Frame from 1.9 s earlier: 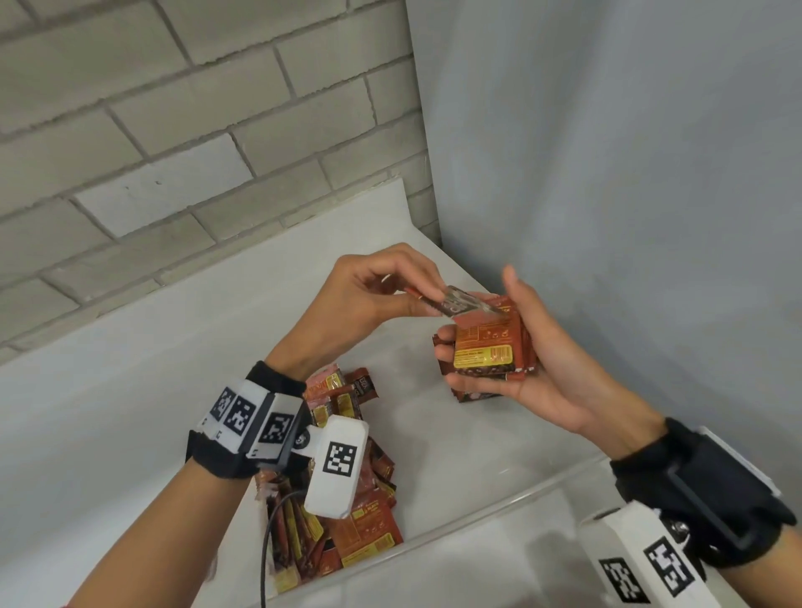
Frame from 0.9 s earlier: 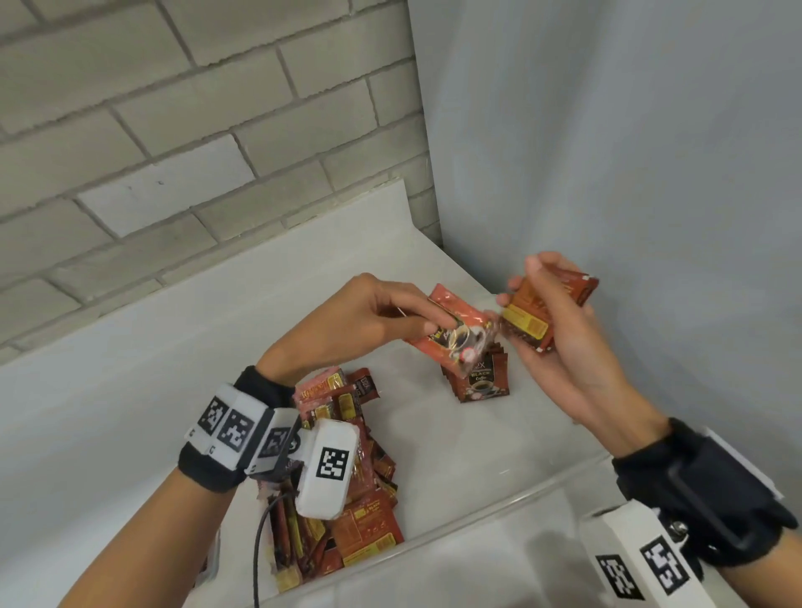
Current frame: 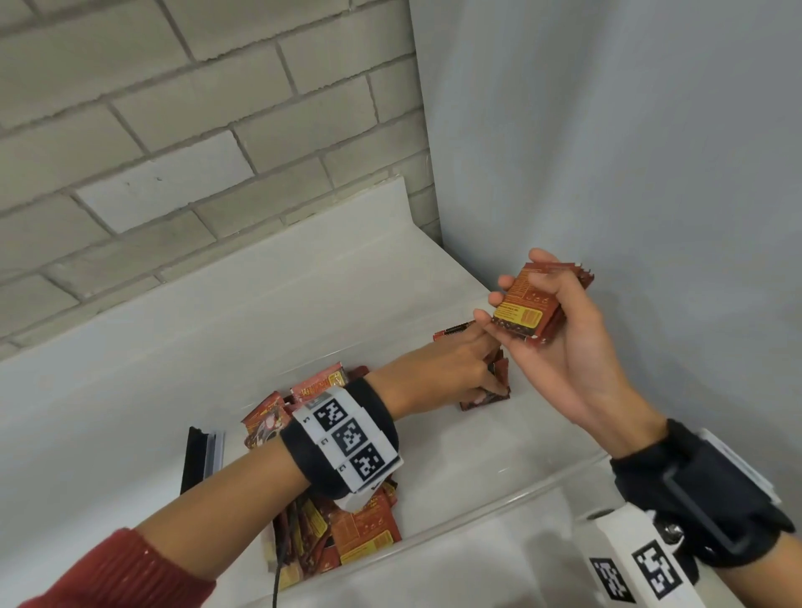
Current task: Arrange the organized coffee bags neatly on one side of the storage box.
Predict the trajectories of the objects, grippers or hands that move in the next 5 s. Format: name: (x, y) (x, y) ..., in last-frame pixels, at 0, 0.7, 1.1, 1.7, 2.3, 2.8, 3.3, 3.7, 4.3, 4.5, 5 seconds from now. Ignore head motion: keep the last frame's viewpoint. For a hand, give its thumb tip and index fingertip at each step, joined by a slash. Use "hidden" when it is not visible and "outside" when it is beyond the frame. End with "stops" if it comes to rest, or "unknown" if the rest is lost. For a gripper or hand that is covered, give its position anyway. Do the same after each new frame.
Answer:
small stack of red coffee sachets: (539, 303) (529, 303) (526, 309) (506, 335) (518, 335) (528, 324) (566, 307) (560, 306) (550, 305) (548, 303) (530, 321)
red black-coffee sachet: (533, 303) (512, 298) (486, 290) (485, 295) (465, 323) (475, 316) (485, 388) (487, 390) (496, 382) (486, 388) (487, 390)
red black-coffee sachet: hidden hidden (544, 299) (506, 338) (517, 341) (527, 332) (560, 314) (555, 310) (540, 306) (529, 297) (490, 287)
left hand: (477, 397)/(501, 391) (489, 402)/(511, 388) (453, 303)/(469, 296) (460, 301)/(460, 283) (422, 294)/(453, 285) (453, 306)/(450, 266) (474, 374)/(496, 378) (487, 387)/(510, 390) (499, 394)/(498, 397) (494, 374)/(504, 369) (460, 301)/(460, 291)
right hand: (528, 270)/(530, 254) (510, 283)/(499, 243) (494, 287)/(491, 253) (539, 254)/(459, 285) (478, 311)/(472, 278) (480, 313)/(487, 268) (560, 251)/(562, 255) (547, 259)/(547, 256) (528, 285)/(522, 249) (522, 282)/(522, 241) (497, 283)/(496, 254)

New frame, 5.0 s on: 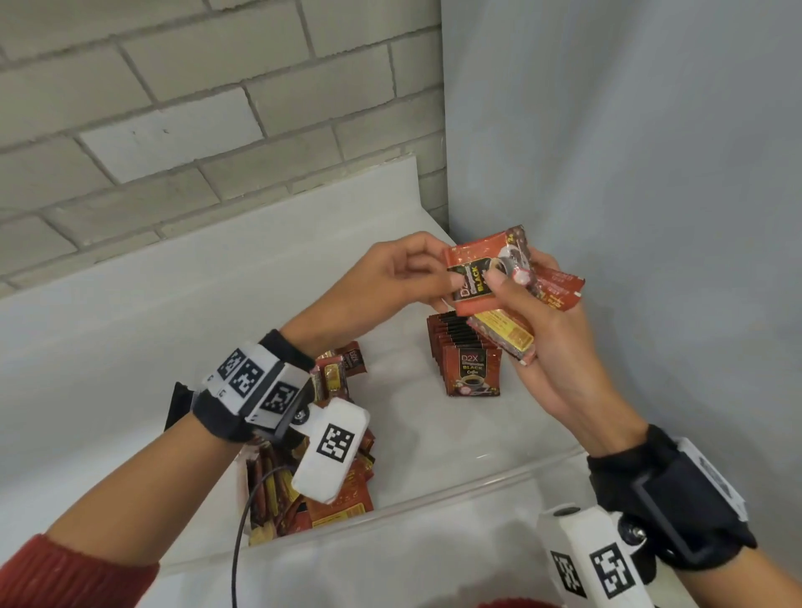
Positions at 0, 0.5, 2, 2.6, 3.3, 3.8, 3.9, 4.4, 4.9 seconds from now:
small stack of red coffee sachets: (524, 311) (510, 325) (542, 306) (522, 304) (495, 325) (512, 322) (513, 319) (543, 304) (548, 302)
red black-coffee sachet: (486, 270) (449, 301) (476, 375) (473, 376) (473, 376) (473, 376) (473, 376) (473, 376) hidden
red black-coffee sachet: (514, 321) (505, 330) (535, 304) (500, 297) (476, 295) (465, 302) (463, 303) (461, 345) (477, 380)
left hand: (456, 283)/(457, 274) (447, 275)/(460, 243) (485, 381)/(492, 382) (465, 299)/(476, 298) (456, 292)/(457, 280) (427, 245)/(452, 233) (439, 253)/(454, 225) (453, 342)/(480, 326) (476, 371)/(501, 377)
right hand: (495, 268)/(498, 240) (471, 298)/(468, 266) (532, 270)/(526, 243) (496, 273)/(504, 243) (548, 245)/(448, 273) (474, 287)/(466, 266) (472, 293)/(469, 264) (528, 251)/(529, 254) (551, 241)/(536, 252)

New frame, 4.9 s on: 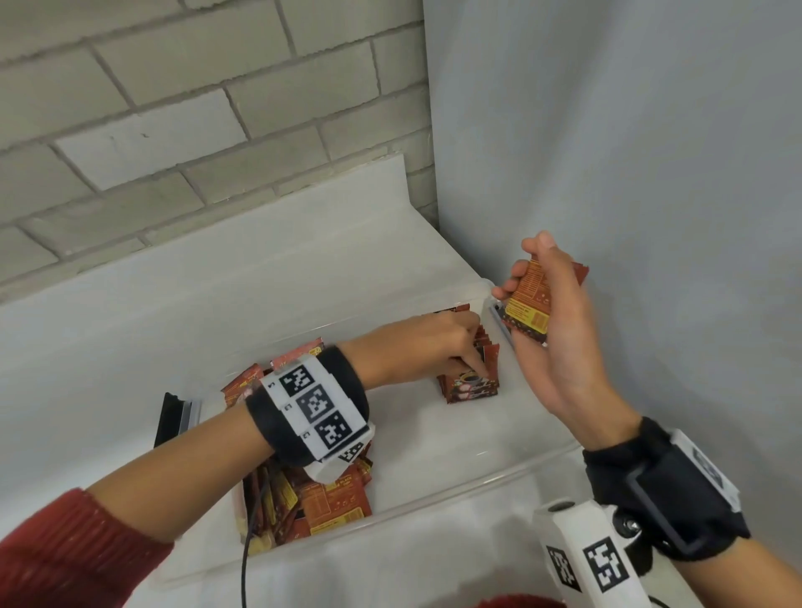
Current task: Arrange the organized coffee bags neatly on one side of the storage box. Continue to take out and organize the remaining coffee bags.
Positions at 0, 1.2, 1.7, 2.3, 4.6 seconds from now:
small stack of red coffee sachets: (539, 298) (469, 266) (443, 280) (458, 329) (463, 385)
left hand: (470, 369)/(495, 374) (424, 265)/(456, 285) (410, 272)/(419, 256) (431, 315)/(429, 304) (428, 389)/(438, 373)
right hand: (540, 237)/(526, 249) (486, 275)/(484, 260) (450, 290)/(449, 255) (488, 317)/(486, 322) (475, 403)/(466, 396)

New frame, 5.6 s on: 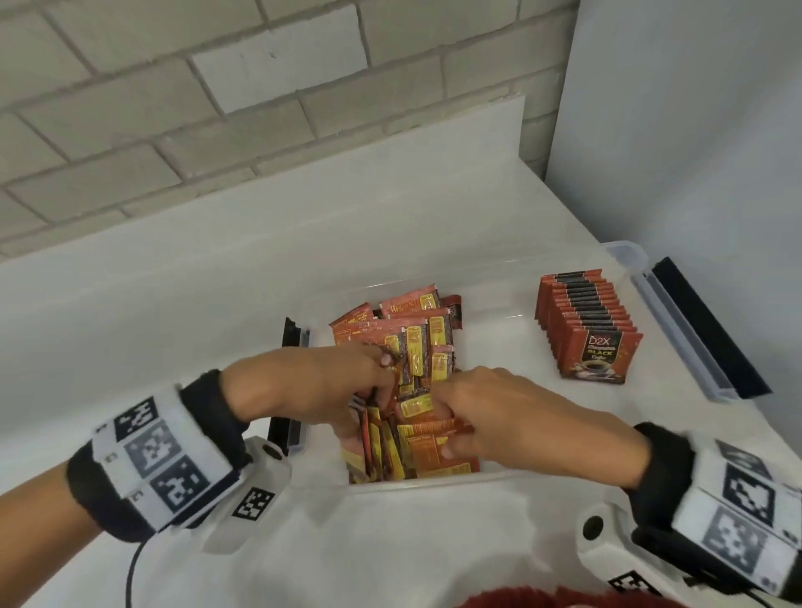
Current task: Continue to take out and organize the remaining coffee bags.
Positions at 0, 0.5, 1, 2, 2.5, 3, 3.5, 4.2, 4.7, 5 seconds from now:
thick bunch of red coffee sachets: (403, 391) (408, 387) (559, 274) (572, 266) (560, 261) (559, 259) (543, 290) (528, 301) (538, 288) (554, 281)
left hand: (368, 441)/(389, 409) (407, 365)/(424, 350) (589, 243)/(543, 157) (563, 270)/(586, 247) (547, 244)/(553, 221) (533, 244)/(537, 244) (544, 244)/(544, 282) (539, 270)/(529, 291) (497, 309)/(521, 298) (529, 303)/(543, 290)
right hand: (435, 450)/(437, 417) (451, 365)/(441, 364) (563, 286)/(555, 236) (600, 259)/(618, 207) (587, 268)/(582, 242) (596, 261)/(600, 230) (552, 304)/(557, 257) (537, 323)/(537, 253) (558, 298)/(575, 268) (582, 280)/(577, 248)

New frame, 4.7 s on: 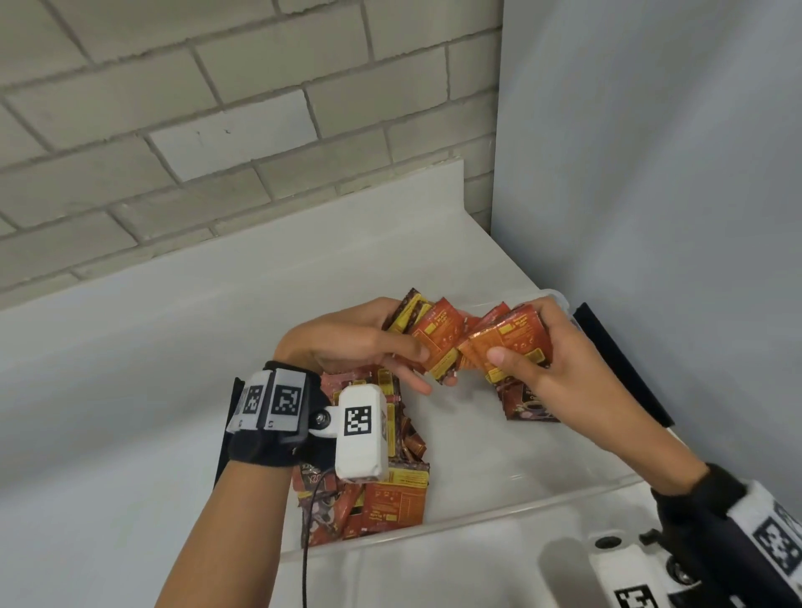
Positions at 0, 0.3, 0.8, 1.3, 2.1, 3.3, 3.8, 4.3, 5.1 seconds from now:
thick bunch of red coffee sachets: (470, 338) (481, 332) (483, 329) (503, 317) (533, 316) (522, 349) (524, 355) (530, 342) (554, 338)
left hand: (434, 360)/(458, 347) (461, 353)/(475, 339) (454, 362)/(476, 319) (479, 288)/(503, 325) (521, 371)/(531, 248) (543, 397)/(549, 302) (533, 394)/(567, 301) (517, 345)/(510, 257) (480, 308)/(494, 308)
right hand: (486, 348)/(501, 318) (502, 331)/(500, 301) (509, 322)/(499, 302) (510, 322)/(486, 303) (495, 323)/(520, 306) (487, 345)/(483, 302) (493, 358)/(483, 326) (501, 345)/(487, 312) (524, 324)/(500, 310)

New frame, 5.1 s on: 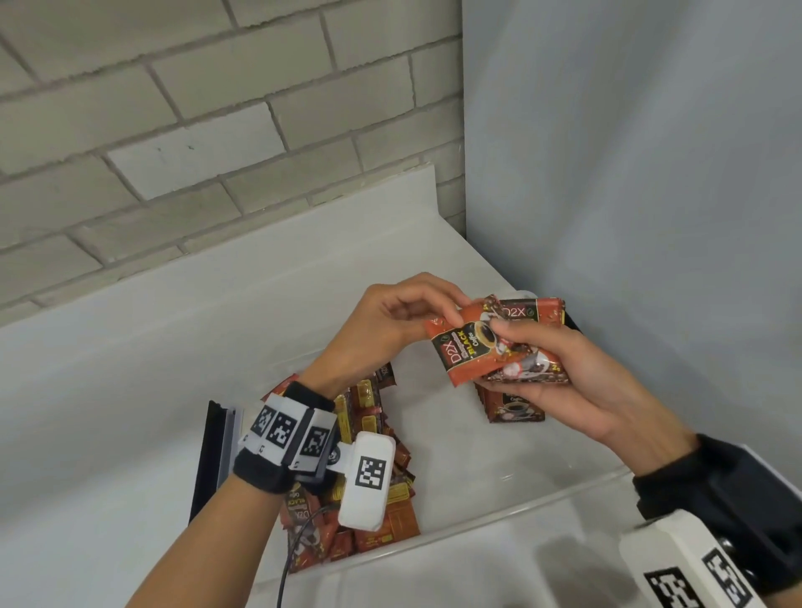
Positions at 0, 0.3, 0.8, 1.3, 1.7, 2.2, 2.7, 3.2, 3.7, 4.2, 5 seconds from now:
thick bunch of red coffee sachets: (526, 341) (543, 325) (587, 303) (603, 301) (602, 300) (590, 299) (557, 320) (574, 305) (606, 298) (598, 298) (570, 300)
red black-coffee sachet: (471, 341) (483, 325) (498, 356) (525, 396) (529, 398) (526, 406) (524, 404) (524, 404) hidden hidden hidden
red black-coffee sachet: (529, 338) (543, 322) (581, 305) (595, 303) (591, 300) (579, 298) (507, 310) (491, 339) (519, 408) (523, 402) (537, 401)
left hand: (453, 314)/(465, 315) (451, 285)/(463, 260) (474, 348)/(499, 344) (512, 404)/(538, 409) (521, 408)/(537, 402) (526, 402)/(551, 390) (503, 260)/(497, 232) (479, 337)/(498, 336) (504, 415)/(538, 409) (508, 400)/(537, 396) (527, 416)/(555, 410)
right hand: (497, 329)/(473, 316) (510, 318)/(490, 295) (563, 267)/(567, 269) (586, 261)/(584, 267) (604, 253)/(577, 261) (588, 275)/(562, 268) (530, 299)/(503, 273) (581, 263)/(540, 261) (610, 256)/(580, 259) (596, 258)/(572, 258) (554, 284)/(530, 261)

